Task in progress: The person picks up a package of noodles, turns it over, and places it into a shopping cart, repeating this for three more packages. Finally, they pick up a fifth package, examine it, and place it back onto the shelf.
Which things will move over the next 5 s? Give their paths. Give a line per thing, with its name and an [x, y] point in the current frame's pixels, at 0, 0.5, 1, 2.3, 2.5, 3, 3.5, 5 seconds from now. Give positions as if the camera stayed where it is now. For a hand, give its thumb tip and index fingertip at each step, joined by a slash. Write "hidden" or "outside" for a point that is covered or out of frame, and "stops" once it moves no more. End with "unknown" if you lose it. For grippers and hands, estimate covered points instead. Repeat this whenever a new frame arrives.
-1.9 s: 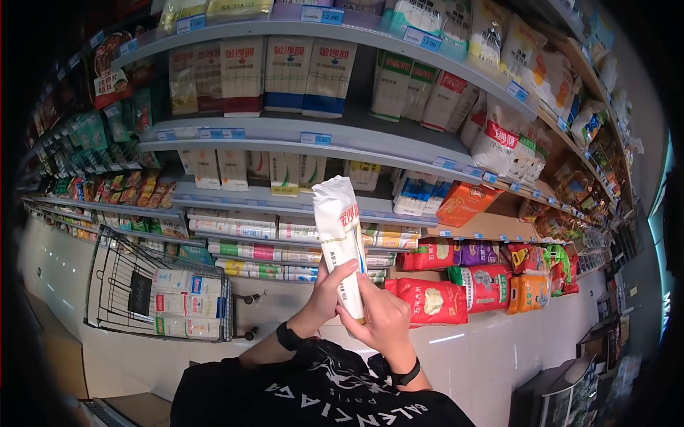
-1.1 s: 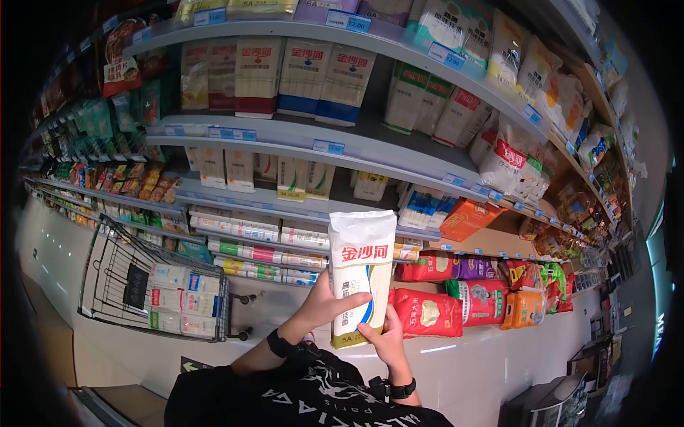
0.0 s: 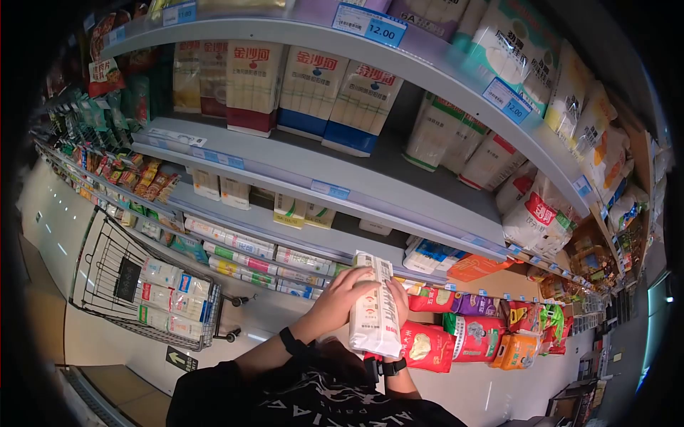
white noodle pack with olive base: [375, 306] [395, 257] [378, 260] hidden hidden hidden [344, 207] [344, 207]
left hand: [364, 305]/[379, 287] [352, 230]/[354, 225] [349, 218]/[350, 214] [296, 243]/[294, 234] [286, 251]/[282, 243] [267, 274]/[261, 263] [249, 340]/[238, 330] [185, 415]/[177, 406]
right hand: [379, 297]/[387, 282] [393, 251]/[396, 243] [369, 259]/[369, 257] [347, 219]/[348, 214] [338, 220]/[342, 214] [342, 221]/[346, 213] [336, 281]/[332, 277] [248, 359]/[247, 352]

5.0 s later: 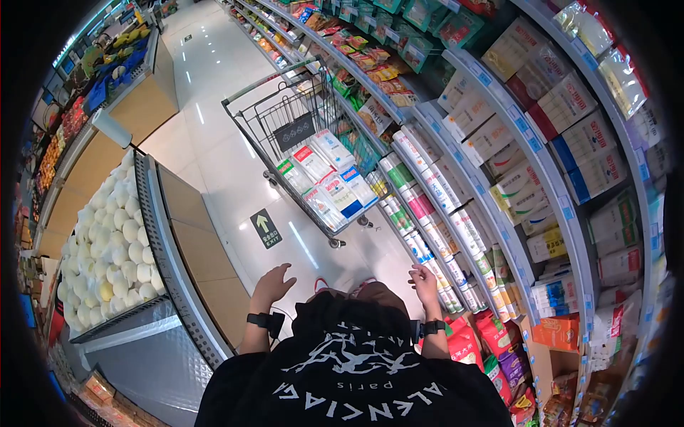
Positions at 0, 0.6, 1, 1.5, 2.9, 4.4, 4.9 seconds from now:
white and blue salt-free noodle pack: [332, 149] [332, 149] [332, 149] [331, 148] [321, 140] [319, 216] [282, 155]
left hand: [295, 280]/[288, 266] [310, 223]/[304, 218] [327, 152]/[324, 153] [334, 160]/[333, 162] [317, 144]/[316, 139] [274, 227]/[302, 178] [266, 187]/[307, 178]
right hand: [412, 272]/[412, 266] [391, 216]/[390, 212] [398, 227]/[398, 226] [341, 310]/[343, 315] [336, 263]/[340, 265] [270, 243]/[306, 231] [224, 226]/[259, 196]

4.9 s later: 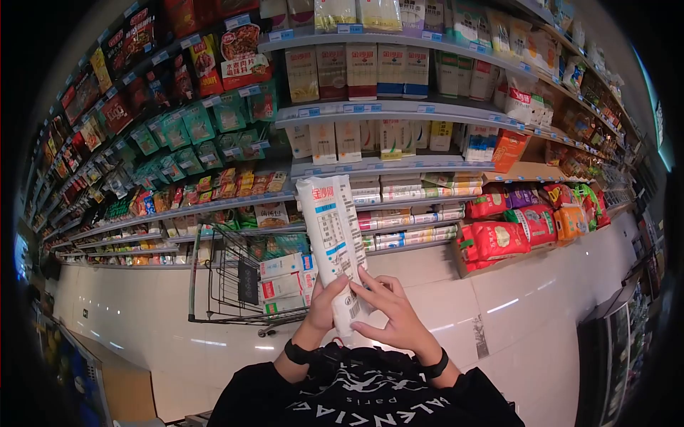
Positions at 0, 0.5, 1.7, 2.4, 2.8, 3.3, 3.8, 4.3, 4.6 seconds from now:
white and blue salt-free noodle pack: [337, 254] [341, 268] [264, 246] [357, 218] [434, 185] [460, 176] [408, 161] [353, 146] [329, 151]
left hand: [346, 280]/[348, 255] [323, 292]/[344, 272] [252, 253]/[283, 230] [355, 233]/[346, 207] [411, 205]/[409, 195] [446, 192]/[437, 181] [418, 170]/[409, 165] [361, 150]/[333, 141] [341, 147]/[312, 141]
right hand: [358, 323]/[359, 278] [360, 321]/[353, 292] [308, 289]/[311, 269] [353, 257]/[365, 222] [466, 204]/[414, 197] [483, 201]/[444, 192] [414, 197]/[425, 163] [363, 163]/[362, 153] [338, 159]/[334, 148]

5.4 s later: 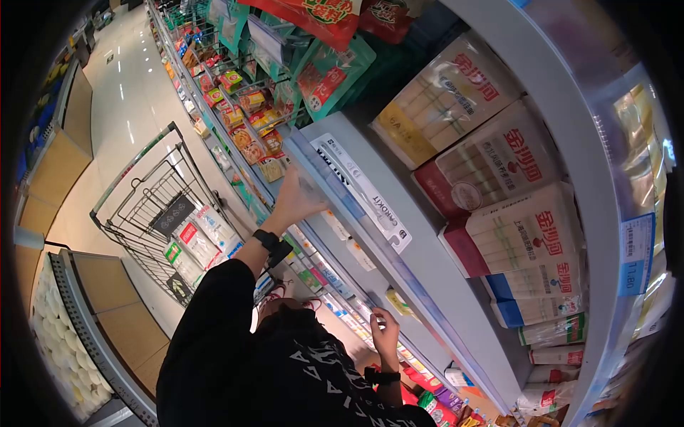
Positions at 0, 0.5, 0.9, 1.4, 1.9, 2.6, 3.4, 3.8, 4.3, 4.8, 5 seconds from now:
white and blue salt-free noodle pack: [312, 192] [316, 202] [319, 203] [318, 201] [325, 181] stops
left hand: [328, 201]/[309, 162] [333, 192]/[332, 180] [335, 189]/[333, 177] [329, 186]/[327, 170] [291, 216]/[284, 201] [232, 323]/[227, 318] unknown
right hand: [372, 315]/[374, 309] [363, 320]/[367, 313] [353, 330]/[359, 320] [340, 343]/[348, 334] [341, 355]/[350, 346] [337, 359]/[340, 346] [273, 361]/[269, 346] [251, 340]/[248, 326] [226, 269]/[228, 266] [227, 245]/[229, 248] [225, 235]/[226, 240]

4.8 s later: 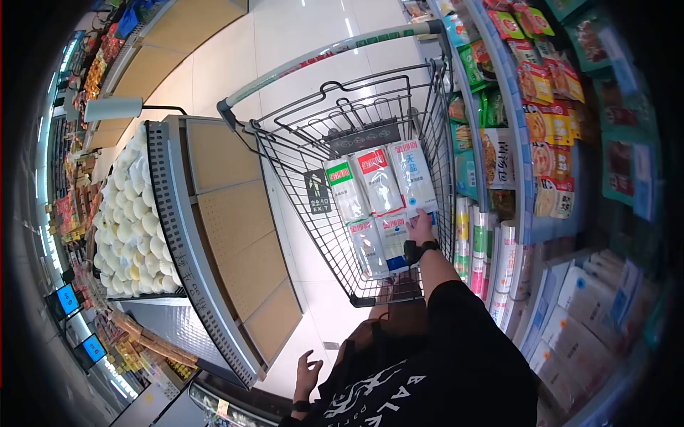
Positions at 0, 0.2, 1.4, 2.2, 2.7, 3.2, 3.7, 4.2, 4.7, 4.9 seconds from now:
white and blue salt-free noodle pack: [413, 177] [413, 174] [341, 172] [280, 401] outside outside outside outside outside outside
left hand: [321, 362]/[309, 350] [320, 362]/[312, 354] [265, 255]/[267, 235] [279, 397]/[305, 379] outside outside outside outside stops
right hand: [417, 208]/[415, 209] [422, 195]/[418, 198] [344, 226]/[351, 209] outside/[279, 411] outside outside outside outside outside outside

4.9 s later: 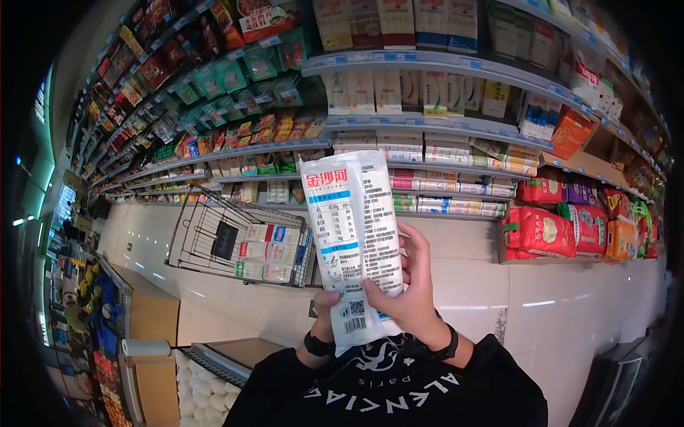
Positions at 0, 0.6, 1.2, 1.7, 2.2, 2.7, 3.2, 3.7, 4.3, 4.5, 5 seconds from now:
white and blue salt-free noodle pack: [355, 249] [353, 257] [380, 247] [390, 249] [373, 217] [365, 173] [315, 144] [319, 130] [334, 96] [337, 97] [338, 112]
left hand: [335, 294]/[364, 247] [340, 302]/[362, 255] [361, 269]/[369, 238] [373, 270]/[361, 241] [357, 243]/[350, 218] [341, 244]/[355, 207] [292, 173]/[292, 151] [303, 146]/[299, 137] [318, 102]/[319, 92] [324, 99]/[321, 97] [327, 108]/[326, 106]
right hand: [366, 282]/[394, 227] [379, 286]/[355, 260] [364, 297]/[384, 232] [416, 283]/[389, 246] [383, 239]/[377, 224] [375, 166]/[344, 172] [330, 140]/[334, 139] [320, 134]/[328, 129] [340, 98]/[341, 89] [341, 101]/[344, 99] [349, 102]/[352, 100]

